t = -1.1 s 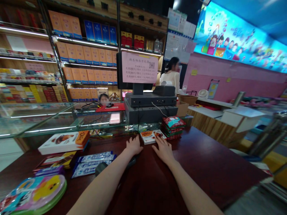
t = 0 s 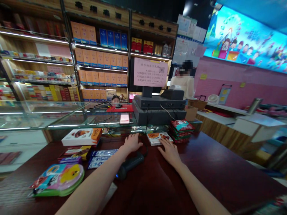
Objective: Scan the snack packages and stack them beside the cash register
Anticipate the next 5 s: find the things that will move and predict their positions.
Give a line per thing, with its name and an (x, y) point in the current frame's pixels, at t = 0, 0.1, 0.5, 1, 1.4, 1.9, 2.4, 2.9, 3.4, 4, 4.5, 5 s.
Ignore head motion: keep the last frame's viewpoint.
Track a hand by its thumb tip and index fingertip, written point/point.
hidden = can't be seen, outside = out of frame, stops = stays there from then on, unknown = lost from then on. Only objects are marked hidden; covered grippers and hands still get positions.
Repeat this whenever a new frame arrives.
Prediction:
white and orange Dove chocolate box: (83, 136) (83, 136) (83, 136) (83, 136) (83, 136) (82, 136) (82, 137) (88, 138) (111, 136) (119, 138) (120, 140) (119, 141)
left hand: (142, 144)/(139, 134) (139, 143)/(138, 134) (124, 139)/(124, 130) (101, 136)/(101, 130) (84, 137)/(83, 130) (74, 137)/(68, 131) unknown
right hand: (160, 147)/(159, 140) (159, 147)/(157, 140) (147, 143)/(146, 136) (127, 144)/(127, 136) (111, 142)/(110, 135) (97, 143)/(98, 131) (93, 145)/(95, 132) (103, 146)/(104, 133) (125, 144)/(124, 135) (132, 147)/(130, 140) (133, 146)/(131, 137) (126, 145)/(126, 133)

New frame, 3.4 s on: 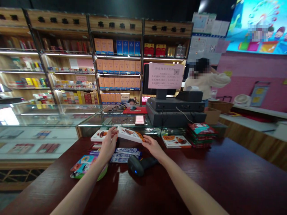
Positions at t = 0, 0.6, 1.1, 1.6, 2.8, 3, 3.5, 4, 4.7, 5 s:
white and orange Dove chocolate box: (130, 135) (137, 136) (137, 139) (137, 139) (140, 139) stops
black handheld barcode scanner: (140, 165) (140, 165) (140, 165) (140, 165) (140, 165) (140, 165) (140, 167) (149, 159) (151, 157) (152, 156)
left hand: (116, 135)/(116, 127) (127, 138)/(130, 132) (129, 140)/(133, 136) (136, 142)/(135, 132) (133, 143)/(133, 138) (133, 143)/(133, 137) stops
right hand: (141, 143)/(141, 135) (148, 147)/(146, 141) (149, 146)/(147, 138) (144, 144)/(144, 132) (154, 149)/(149, 142) (149, 166)/(145, 153) (148, 171)/(140, 158) (155, 165)/(150, 150) (156, 164)/(151, 150) (158, 164)/(152, 149)

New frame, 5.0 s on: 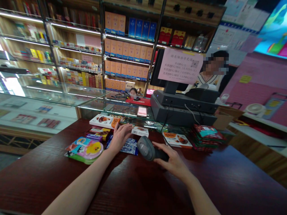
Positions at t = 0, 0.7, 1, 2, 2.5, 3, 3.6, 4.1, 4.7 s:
white and orange Dove chocolate box: (140, 131) (139, 131) (139, 131) (142, 136) (143, 132) (144, 129) (152, 127) (166, 131) (175, 136)
black handheld barcode scanner: (150, 150) (133, 163) (130, 162) (134, 161) stops
left hand: (131, 133)/(132, 126) (131, 133)/(133, 128) (130, 133)/(134, 128) (129, 132)/(133, 128) (128, 130)/(131, 124) (129, 129)/(132, 123) (141, 131)/(139, 118) (155, 135)/(156, 124) (165, 138)/(165, 129)
right hand: (156, 160)/(152, 144) (139, 170)/(135, 155) (135, 172)/(132, 155) (159, 140)/(159, 134) (161, 139)/(159, 133) (161, 140)/(161, 133) (170, 141)/(169, 133) (182, 146)/(182, 138) (189, 149)/(190, 142)

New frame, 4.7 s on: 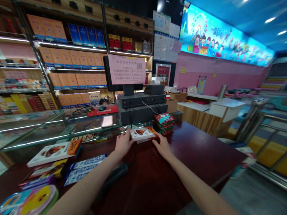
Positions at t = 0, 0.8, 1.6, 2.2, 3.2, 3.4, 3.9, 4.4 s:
left hand: (133, 140)/(131, 130) (138, 141)/(136, 133) (134, 142)/(138, 134) (134, 142)/(138, 133) (113, 146)/(116, 138) (103, 148)/(107, 141) (76, 153)/(82, 148) (51, 155)/(54, 150)
right hand: (154, 140)/(154, 133) (155, 142)/(153, 135) (152, 143)/(150, 134) (152, 143)/(150, 134) (134, 143)/(131, 136) (127, 145)/(124, 137) (106, 150)/(104, 142) (84, 155)/(83, 146)

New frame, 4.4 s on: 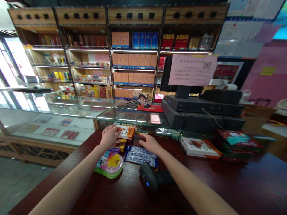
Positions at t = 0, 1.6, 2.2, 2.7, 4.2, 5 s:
white and orange Dove chocolate box: (123, 131) (122, 132) (136, 133) (154, 136) (155, 140) (156, 142)
left hand: (119, 132)/(120, 129) (110, 132)/(107, 126) (122, 132)/(121, 127) (138, 134)/(138, 129) (146, 141)/(148, 138) (155, 146)/(154, 134)
right hand: (140, 142)/(138, 134) (131, 142)/(129, 134) (148, 145)/(145, 135) (168, 146)/(164, 138) (169, 146)/(166, 140) (161, 149)/(161, 135)

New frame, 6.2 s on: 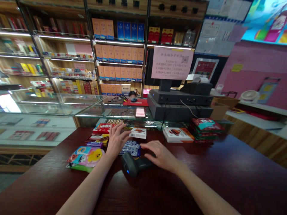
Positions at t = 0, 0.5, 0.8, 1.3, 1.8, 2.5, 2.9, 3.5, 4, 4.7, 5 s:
black handheld barcode scanner: (135, 164) (133, 165) (138, 161) (146, 150) (148, 150) (142, 158) (134, 166) (134, 165) stops
left hand: (129, 136)/(131, 132) (129, 136)/(132, 132) (129, 136)/(132, 131) (129, 136)/(132, 131) (129, 136)/(132, 131) (129, 136)/(132, 131) (129, 136)/(132, 131) (129, 136)/(131, 132) (129, 136)/(131, 132) (128, 134)/(129, 130) (126, 133)/(127, 128)
right hand: (146, 155)/(139, 146) (141, 171)/(133, 156) (145, 168)/(138, 153) (153, 160)/(148, 143) (154, 159)/(149, 142) (149, 167)/(143, 149) (141, 173)/(133, 157) (145, 156)/(141, 146) (157, 141)/(156, 133) (160, 137)/(159, 132) (159, 138)/(158, 132)

